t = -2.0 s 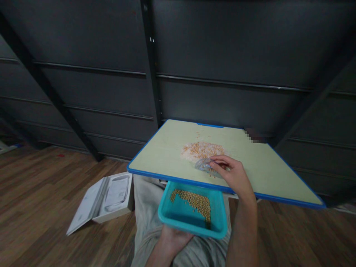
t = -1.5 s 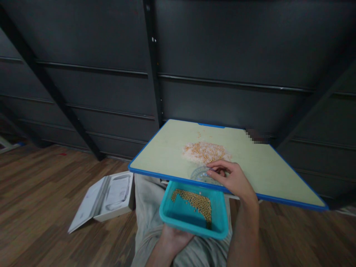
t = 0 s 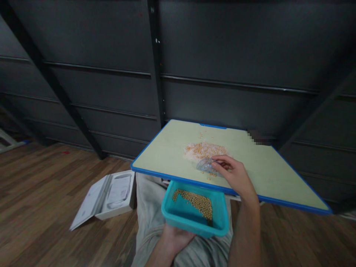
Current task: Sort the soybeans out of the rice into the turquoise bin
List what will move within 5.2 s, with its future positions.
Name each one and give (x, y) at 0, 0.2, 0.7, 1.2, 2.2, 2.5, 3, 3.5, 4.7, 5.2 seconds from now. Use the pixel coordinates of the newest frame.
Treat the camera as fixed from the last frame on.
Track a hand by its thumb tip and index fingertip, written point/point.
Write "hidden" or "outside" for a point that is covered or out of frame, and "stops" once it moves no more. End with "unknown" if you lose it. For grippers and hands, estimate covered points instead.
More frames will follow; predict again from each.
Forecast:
clear plastic protractor: (207, 165) (207, 168) (204, 175) (208, 165) (209, 164) (209, 166) (211, 170) (209, 175) (213, 163) (211, 165)
right hand: (211, 163)/(210, 161) (210, 165)/(208, 163) (207, 174)/(206, 172) (210, 162)/(210, 162) (213, 162)/(212, 162) (212, 163)/(212, 163) (215, 166)/(214, 168) (211, 172)/(211, 172) (219, 162)/(215, 159) (217, 164)/(212, 161)

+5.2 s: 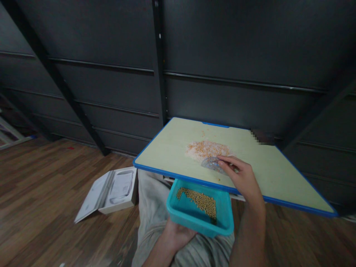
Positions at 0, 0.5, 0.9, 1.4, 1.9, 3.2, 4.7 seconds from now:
clear plastic protractor: (213, 164) (212, 168) (210, 173) (215, 161) (215, 161) (211, 171) (213, 162)
right hand: (219, 163)/(214, 160) (217, 166)/(214, 163) (215, 170)/(211, 166) (221, 160)/(219, 158) (220, 160)/(218, 159) (216, 168)/(213, 165) (219, 162)/(216, 157)

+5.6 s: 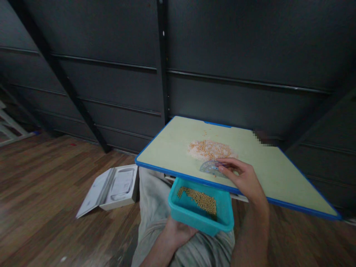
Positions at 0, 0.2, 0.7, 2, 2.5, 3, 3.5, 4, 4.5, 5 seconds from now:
turquoise plastic bin: (201, 206) (201, 206) (201, 206) (200, 206) (200, 206) (200, 206) (201, 206) (211, 214) (208, 212) (207, 211)
clear plastic protractor: (212, 168) (210, 173) (215, 161) (224, 157) (224, 158) (224, 158) (236, 166) (254, 179) (236, 175) (221, 170)
left hand: (191, 199)/(201, 200) (191, 198)/(201, 200) (189, 200)/(199, 201) (188, 198)/(199, 200) (189, 197)/(201, 198) (188, 198)/(201, 198) (189, 198)/(200, 200) (198, 205)/(207, 210) (195, 203)/(205, 207) (195, 203)/(206, 207)
right hand: (218, 167)/(215, 163) (216, 173)/(214, 169) (220, 161)/(218, 158) (231, 157)/(232, 157) (228, 157)/(231, 157) (230, 157)/(232, 157) (242, 165)/(244, 165) (262, 178)/(262, 177) (243, 173)/(243, 174) (228, 168)/(227, 169)

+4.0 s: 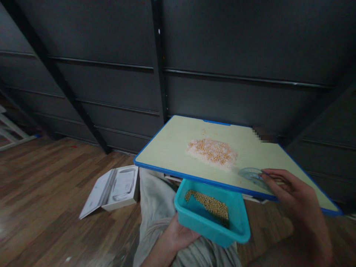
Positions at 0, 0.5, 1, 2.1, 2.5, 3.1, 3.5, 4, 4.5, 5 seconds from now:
turquoise plastic bin: (212, 212) (208, 210) (207, 209) stops
clear plastic protractor: (254, 177) (235, 173) (221, 168) (223, 157) (221, 159) (220, 163) (221, 165) (220, 168) (217, 160) (218, 160)
left hand: (198, 203)/(207, 209) (196, 202)/(206, 206) (196, 201)/(206, 205) (194, 198)/(206, 198) (195, 199)/(207, 203) (194, 200)/(204, 206) (196, 200)/(206, 204) (196, 200)/(207, 202) (196, 200)/(204, 205) (195, 200)/(205, 201)
right hand: (262, 175)/(262, 174) (243, 171)/(242, 171) (228, 166)/(227, 167) (230, 157)/(228, 157) (228, 159)/(225, 158) (227, 162)/(224, 160) (228, 164)/(224, 162) (227, 166)/(225, 165) (224, 161)/(221, 159) (226, 160)/(224, 159)

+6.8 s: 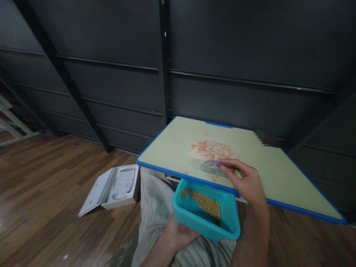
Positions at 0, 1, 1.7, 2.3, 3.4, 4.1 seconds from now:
turquoise plastic bin: (206, 210) (206, 210) (201, 206) (196, 202) (199, 203) (199, 202)
clear plastic protractor: (214, 167) (219, 168) (212, 166) (201, 167) (214, 159) (213, 159)
left hand: (195, 199)/(206, 204) (195, 200)/(205, 204) (191, 198)/(204, 195) (190, 193)/(198, 185) (190, 197)/(196, 190) (191, 198)/(196, 193)
right hand: (220, 167)/(217, 164) (227, 169)/(226, 167) (220, 168)/(218, 166) (209, 167)/(205, 164) (219, 157)/(219, 157) (219, 160)/(217, 158)

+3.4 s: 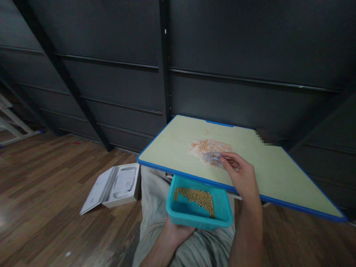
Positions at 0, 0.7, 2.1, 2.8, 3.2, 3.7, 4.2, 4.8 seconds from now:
clear plastic protractor: (214, 158) (213, 158) (209, 164) (208, 167) (207, 168) (206, 171) stops
right hand: (219, 157)/(219, 156) (219, 159)/(217, 157) (216, 162)/(213, 160) (215, 165)/(212, 162) (214, 167)/(211, 165) (212, 169)/(210, 166) stops

